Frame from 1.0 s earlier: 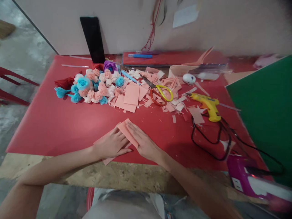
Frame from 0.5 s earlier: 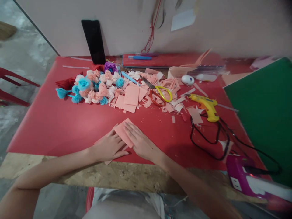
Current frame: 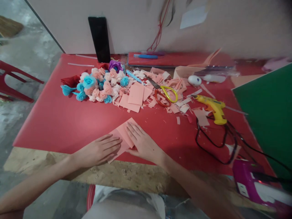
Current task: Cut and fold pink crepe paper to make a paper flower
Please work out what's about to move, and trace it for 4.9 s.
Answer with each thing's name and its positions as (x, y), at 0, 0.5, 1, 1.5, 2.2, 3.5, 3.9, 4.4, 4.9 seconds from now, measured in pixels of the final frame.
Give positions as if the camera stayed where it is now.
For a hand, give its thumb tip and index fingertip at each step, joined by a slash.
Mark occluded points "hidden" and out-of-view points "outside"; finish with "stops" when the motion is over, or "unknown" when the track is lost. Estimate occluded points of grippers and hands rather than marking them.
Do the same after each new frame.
folded pink crepe paper: (124, 136) (125, 134) (128, 132) (128, 132) (120, 142) (124, 137) (127, 137) (134, 146) (132, 146)
left hand: (113, 155)/(122, 146) (117, 152)/(126, 142) (117, 151)/(125, 140) (117, 150)/(124, 140) (128, 135)/(138, 130) (133, 138)/(142, 131) (131, 134)/(136, 119) (131, 126)/(135, 121) (129, 123)/(132, 126)
right hand: (125, 149)/(126, 127) (125, 150)/(126, 127) (130, 150)/(126, 144) (127, 156)/(122, 145) (125, 156)/(122, 146) (145, 143)/(139, 137) (145, 141)/(138, 138) (147, 135)/(142, 128) (141, 139)/(141, 123)

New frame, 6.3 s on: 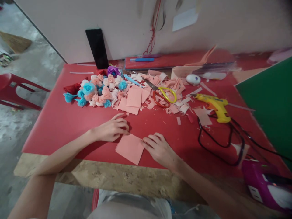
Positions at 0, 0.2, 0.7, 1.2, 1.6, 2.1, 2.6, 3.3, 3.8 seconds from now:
folded pink crepe paper: (130, 148) (130, 148) (131, 148) (147, 125) (156, 110) (158, 114) (149, 109) (152, 121) (155, 119)
left hand: (123, 131)/(130, 136) (127, 133)/(131, 131) (127, 134)/(128, 135) (138, 124)/(140, 112) (145, 110)/(145, 112) (131, 94)/(147, 99) (144, 106)/(136, 115) (144, 114)/(126, 128) (145, 112)/(121, 126)
right hand: (148, 145)/(139, 142) (148, 145)/(140, 141) (146, 141)/(141, 138) (158, 116)/(155, 116) (171, 105)/(171, 103) (181, 112)/(174, 110) (178, 102)/(171, 87) (173, 106)/(169, 117) (169, 111)/(178, 125)

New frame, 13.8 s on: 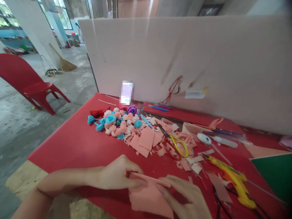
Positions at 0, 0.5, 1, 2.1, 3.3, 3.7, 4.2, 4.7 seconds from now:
folded pink crepe paper: (150, 195) (132, 187) (127, 180) (128, 180) (127, 179) (128, 180) (131, 187) (137, 199)
left hand: (145, 183)/(142, 186) (122, 103)/(122, 103) (128, 100)/(121, 95) (123, 95)/(122, 93) (129, 95)/(123, 90) (126, 91)/(123, 90) (125, 159)/(128, 160) (136, 192)/(135, 195)
right hand: (161, 184)/(157, 187) (135, 174)/(137, 181) (132, 174)/(139, 185) (132, 174)/(138, 186) (132, 173)/(139, 184) (132, 173)/(139, 185) (132, 173)/(133, 180) (139, 182)/(137, 188)

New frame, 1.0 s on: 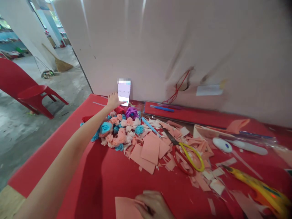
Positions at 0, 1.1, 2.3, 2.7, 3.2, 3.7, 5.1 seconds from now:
folded pink crepe paper: (129, 209) (129, 208) (129, 208) (129, 209) (134, 218) outside outside
left hand: (126, 101)/(118, 95) (120, 95)/(118, 93) (127, 96)/(120, 90) (123, 91)/(119, 90) (123, 185)/(128, 187) outside outside
right hand: (134, 201)/(143, 213) (134, 203)/(143, 214) (134, 201)/(144, 212) (134, 201)/(144, 213) (134, 199)/(136, 205) outside outside

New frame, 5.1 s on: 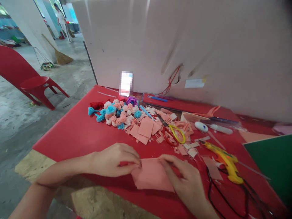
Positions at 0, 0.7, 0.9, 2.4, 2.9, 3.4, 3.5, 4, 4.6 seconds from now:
folded pink crepe paper: (153, 175) (155, 163) (154, 165) (126, 174) (127, 176) (132, 168) (136, 165) (141, 160) (117, 138)
left hand: (137, 165)/(141, 172) (147, 165)/(131, 167) (147, 166)/(128, 166) (128, 85)/(123, 83) (130, 84)/(123, 77) (135, 152)/(128, 157) (134, 154)/(122, 158) (133, 153)/(127, 156) (109, 137)/(111, 135)
right hand: (161, 159)/(156, 162) (168, 153)/(164, 161) (162, 153)/(168, 168) (130, 166)/(135, 174) (131, 166)/(137, 173) (136, 157)/(140, 167) (140, 154)/(142, 163) (151, 146)/(148, 157) (150, 138)/(145, 132)

